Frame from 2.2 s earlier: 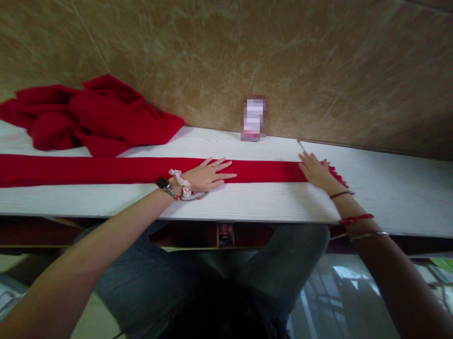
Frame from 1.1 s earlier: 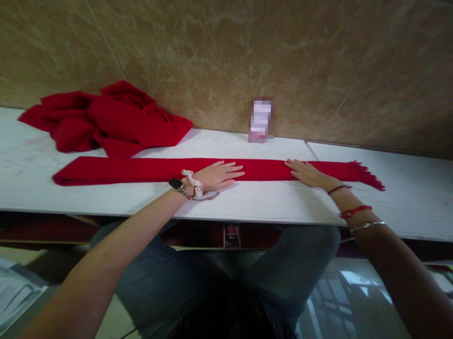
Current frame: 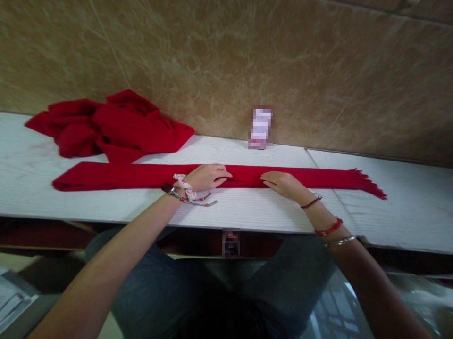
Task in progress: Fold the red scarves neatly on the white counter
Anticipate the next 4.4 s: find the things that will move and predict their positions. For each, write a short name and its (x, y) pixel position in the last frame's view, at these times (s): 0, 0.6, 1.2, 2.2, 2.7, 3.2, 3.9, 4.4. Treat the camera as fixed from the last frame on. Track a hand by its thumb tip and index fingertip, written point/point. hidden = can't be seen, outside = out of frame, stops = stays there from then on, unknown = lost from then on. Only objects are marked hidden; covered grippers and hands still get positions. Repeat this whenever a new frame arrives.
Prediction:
left hand: (227, 179)/(232, 178) (226, 182)/(230, 184) (231, 187)/(237, 182) (229, 182)/(234, 170) (228, 182)/(230, 167) unknown
right hand: (264, 183)/(258, 180) (267, 181)/(261, 181) (263, 186)/(254, 184) (258, 180)/(252, 170) (238, 177)/(234, 166) (316, 176)/(312, 169) (294, 176)/(288, 167) (330, 172)/(327, 163)

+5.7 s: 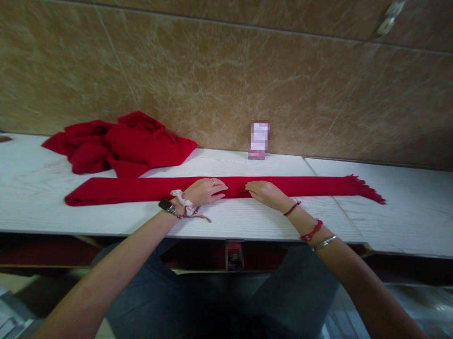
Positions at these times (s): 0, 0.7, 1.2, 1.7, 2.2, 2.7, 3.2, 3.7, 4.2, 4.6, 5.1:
long red fringed scarf: (231, 187) (230, 188) (229, 187) (227, 188) (225, 188) (225, 186) (226, 187) (231, 188) (256, 186) (284, 185) (287, 185)
left hand: (224, 195)/(227, 190) (223, 200)/(230, 192) (223, 204)/(232, 193) (220, 205)/(228, 195) (219, 200)/(226, 194) (266, 192)/(270, 182) (258, 191)/(261, 183) (208, 191)/(213, 181) (234, 191)/(239, 182) (236, 187)/(242, 180) (222, 191)/(227, 185)
right hand: (249, 192)/(243, 191) (247, 197)/(241, 192) (246, 202)/(237, 193) (234, 189)/(228, 179) (309, 183)/(303, 177) (306, 184)/(299, 176) (318, 177)/(312, 170) (237, 189)/(231, 180) (271, 186)/(262, 178) (299, 184)/(289, 177) (251, 191)/(246, 188)

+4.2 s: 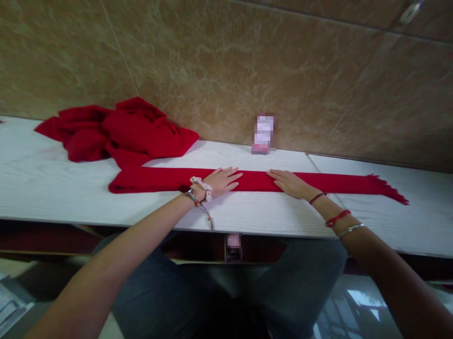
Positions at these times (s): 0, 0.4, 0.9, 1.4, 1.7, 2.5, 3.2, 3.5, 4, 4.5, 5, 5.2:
long red fringed scarf: (258, 181) (287, 181) (290, 181) (292, 181) (291, 181) (291, 181) (290, 181) stops
left hand: (237, 185)/(242, 176) (239, 181)/(245, 175) (225, 184)/(229, 179) (226, 184)/(229, 181) (225, 184)/(228, 180) (221, 180)/(225, 182) (222, 182)/(225, 185) (222, 187)/(224, 189) (229, 185)/(229, 187) (225, 183)/(229, 184) stops
right hand: (274, 182)/(265, 173) (302, 181)/(291, 173) (254, 186)/(249, 182) (256, 185)/(251, 183) (259, 183)/(253, 183) (261, 183)/(258, 186) (260, 184)/(258, 187) (261, 188)/(260, 192) (254, 187)/(250, 187) (257, 185)/(253, 186) (258, 186)/(248, 186) (255, 188)/(244, 185)

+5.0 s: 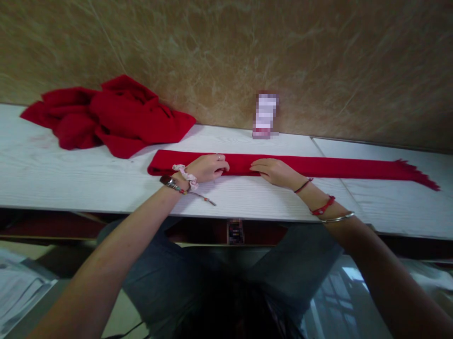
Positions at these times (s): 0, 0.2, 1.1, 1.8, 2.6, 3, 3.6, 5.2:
left hand: (222, 170)/(226, 172) (222, 168)/(226, 170) (209, 181)/(218, 170) (170, 172)/(178, 162) (167, 159)/(164, 143) unknown
right hand: (258, 172)/(248, 172) (256, 173)/(244, 171) (253, 180)/(240, 172) (204, 169)/(198, 159) (202, 172)/(197, 162) (201, 173)/(196, 162) (201, 173)/(195, 163) (220, 167)/(215, 156)

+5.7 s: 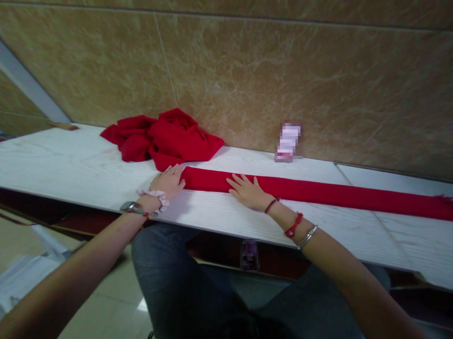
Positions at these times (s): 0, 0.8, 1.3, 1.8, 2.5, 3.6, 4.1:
long red fringed scarf: (304, 191) (306, 190) (281, 188) (281, 187) (280, 189) (287, 181) (275, 186)
left hand: (184, 178)/(184, 167) (222, 178)/(224, 170) (195, 177)/(200, 169) (194, 177)/(198, 169) (197, 178)/(201, 170) (227, 174)/(228, 166) (242, 161)/(244, 164)
right hand: (229, 191)/(227, 180) (322, 192)/(316, 183) (302, 188)/(296, 178) (326, 188)/(320, 180) (307, 187)/(305, 184) (326, 160)/(325, 161) (280, 174)/(271, 164)

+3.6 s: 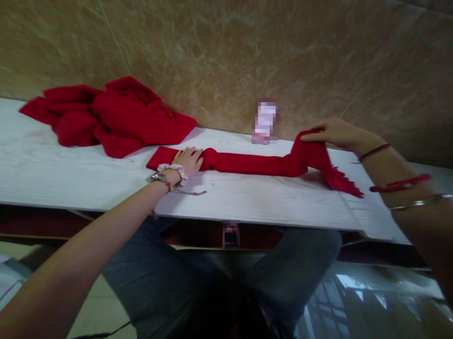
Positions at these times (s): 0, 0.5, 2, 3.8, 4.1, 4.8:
long red fringed scarf: (262, 164) (250, 169) (285, 172) (243, 156) (243, 157) (236, 166)
left hand: (201, 159)/(201, 150) (213, 144)/(217, 147) unknown
right hand: (297, 140)/(296, 141) (255, 157)/(246, 147) (312, 158)/(316, 158) (263, 160)/(264, 159) (267, 162)/(268, 161) (270, 167)/(270, 166)

